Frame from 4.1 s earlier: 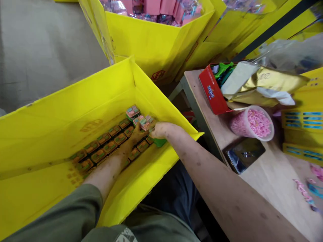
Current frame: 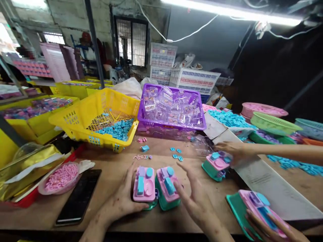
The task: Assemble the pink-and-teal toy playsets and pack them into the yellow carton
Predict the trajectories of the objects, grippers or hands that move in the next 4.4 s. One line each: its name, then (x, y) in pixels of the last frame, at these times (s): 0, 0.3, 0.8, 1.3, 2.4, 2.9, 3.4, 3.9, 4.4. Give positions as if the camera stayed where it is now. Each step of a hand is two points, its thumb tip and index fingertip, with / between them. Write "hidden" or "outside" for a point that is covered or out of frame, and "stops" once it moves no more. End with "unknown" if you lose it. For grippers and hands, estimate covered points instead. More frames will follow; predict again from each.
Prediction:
clear plastic lid: hidden hidden hidden (164, 97) (149, 159) (143, 170) (129, 182) (140, 170) (139, 177)
left hand: (146, 207)/(136, 164) (146, 211)/(139, 169) (148, 213)/(140, 169) (146, 211)/(141, 170) (148, 206)/(140, 166) stops
right hand: (175, 180)/(174, 165) (156, 119)/(154, 118) (157, 104)/(167, 97) (164, 100)/(167, 95) (153, 177)/(146, 143) (142, 170)/(146, 164) (133, 195)/(124, 182) (139, 175)/(132, 156) (136, 171)/(137, 158)

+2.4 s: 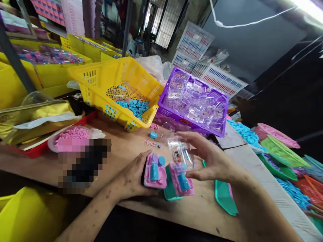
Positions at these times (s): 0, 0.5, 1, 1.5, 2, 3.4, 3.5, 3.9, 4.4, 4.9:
pink-and-teal toy playset: (154, 172) (155, 172) (155, 172) (154, 170) (155, 174) (153, 171) (154, 171) (138, 164) (132, 158) (132, 158)
pink-and-teal toy playset: (179, 182) (179, 182) (179, 182) (179, 182) (179, 182) (179, 182) (179, 182) (179, 182) (177, 183) (198, 173)
clear plastic lid: (180, 153) (164, 160) (156, 170) (168, 160) (161, 166) (152, 166) (154, 167) (139, 157) (132, 150) (132, 150)
left hand: (155, 194)/(153, 153) (158, 195)/(154, 152) (159, 195)/(154, 151) (159, 194)/(154, 151) (158, 194)/(153, 152) (157, 190)/(154, 155) (158, 192)/(155, 154) (140, 181)/(133, 145) (179, 211)/(166, 161) (212, 168)/(206, 152)
right hand: (184, 173)/(176, 133) (164, 160)/(164, 154) (154, 184)/(146, 168) (160, 165)/(156, 142) (158, 160)/(158, 145) (151, 162)/(145, 155) (151, 163)/(146, 156) (172, 161)/(172, 144) unknown

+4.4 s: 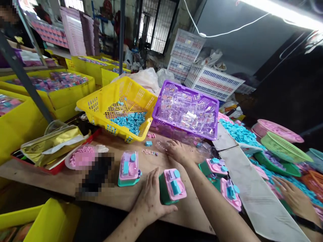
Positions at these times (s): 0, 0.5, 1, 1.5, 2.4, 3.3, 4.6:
pink-and-teal toy playset: (172, 186) (179, 179) (172, 186) (174, 182) (175, 183) (146, 164) (145, 162)
pink-and-teal toy playset: (229, 192) (229, 192) (229, 192) (229, 192) (229, 192) (222, 183) (183, 193)
clear plastic lid: hidden (196, 166) (189, 173) (177, 178) (176, 179) (146, 156) (147, 158)
left hand: (174, 211)/(161, 168) (189, 174)/(187, 160) (175, 207)/(164, 164) (175, 204)/(166, 170) (174, 202)/(167, 169) (152, 179)/(161, 169) (182, 211)/(178, 174)

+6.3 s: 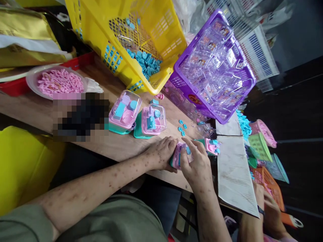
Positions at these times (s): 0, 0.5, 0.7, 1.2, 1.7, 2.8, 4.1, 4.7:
pink-and-teal toy playset: (178, 155) (179, 155) (182, 158) (182, 157) (182, 160) (174, 146) (173, 138) (173, 138)
pink-and-teal toy playset: (210, 147) (210, 147) hidden hidden hidden (207, 147) (184, 164) (189, 167)
clear plastic lid: (184, 153) (184, 154) (188, 157) (188, 156) (187, 157) (177, 142) (177, 135) (177, 135)
clear plastic lid: hidden hidden hidden hidden hidden hidden (191, 151) (211, 176)
round blue toy piece: hidden hidden hidden hidden hidden (221, 151) (197, 161) (198, 163)
left hand: (173, 172)/(180, 144) (173, 174)/(182, 143) (174, 173)/(182, 142) (174, 170)/(180, 140) (175, 172)/(178, 140) (167, 153)/(168, 126) (180, 178)/(190, 151) (184, 183)/(190, 154)
right hand: (183, 149)/(181, 139) (182, 150)/(181, 139) (185, 145)/(185, 135) (190, 139)/(183, 133) (180, 144)/(178, 148) (209, 146)/(215, 139) (196, 158)/(197, 150) (214, 166)/(207, 161)

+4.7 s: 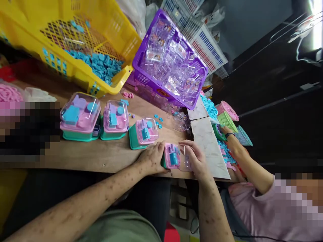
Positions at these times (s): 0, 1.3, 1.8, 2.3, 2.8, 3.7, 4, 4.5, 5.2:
clear plastic lid: (187, 157) (187, 168) (179, 160) (186, 167) stops
round blue toy piece: (176, 149) (184, 149) (181, 149) (193, 149) (193, 149) (180, 148) (179, 147) stops
rectangular blue toy piece: (173, 159) (173, 158) (173, 153) (170, 153) (170, 154) (164, 159) (161, 158) (158, 159) (154, 160)
left hand: (168, 172)/(167, 144) (169, 166)/(175, 152) (169, 157)/(173, 153) (167, 154)/(173, 151) (167, 158)/(172, 154) (162, 161)/(166, 156) (159, 161)/(163, 156) (157, 162)/(159, 157) (152, 162)/(155, 157)
right hand: (186, 147)/(181, 145) (187, 161)/(184, 157) (173, 149)/(171, 145) (182, 149)/(181, 143) (182, 149)/(181, 143) (177, 146)/(173, 143) stops

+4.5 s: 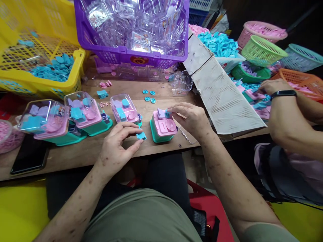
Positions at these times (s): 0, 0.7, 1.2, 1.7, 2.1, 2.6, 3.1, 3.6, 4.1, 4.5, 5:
pink-and-teal toy playset: (163, 126) (163, 126) (163, 126) (163, 126) (163, 127) (163, 127) (165, 126) (165, 125) (168, 124) stops
clear plastic lid: (187, 134) (187, 134) (187, 134) (187, 134) (187, 134) (187, 134) (192, 129) (193, 135) (165, 120) stops
rectangular blue toy piece: (141, 136) (138, 138) (139, 138) (156, 124) (163, 123) (166, 127) (166, 126) (164, 123) hidden hidden hidden
left hand: (141, 139)/(142, 133) (138, 140)/(139, 135) (139, 140)/(140, 135) (158, 131)/(157, 120) (164, 127)/(166, 121) (164, 129)/(166, 129) (165, 134)/(169, 122) (167, 140)/(157, 109) (170, 142)/(158, 111) (170, 142)/(159, 112) (169, 141)/(159, 114)
right hand: (171, 112)/(166, 113) (170, 115)/(164, 112) (169, 118)/(165, 115) (181, 115)/(167, 106) (175, 121)/(167, 110) (177, 121)/(166, 110) (187, 127)/(186, 114) (190, 135)/(187, 121) (157, 118)/(150, 107) (159, 120)/(151, 108) (160, 122)/(151, 110)

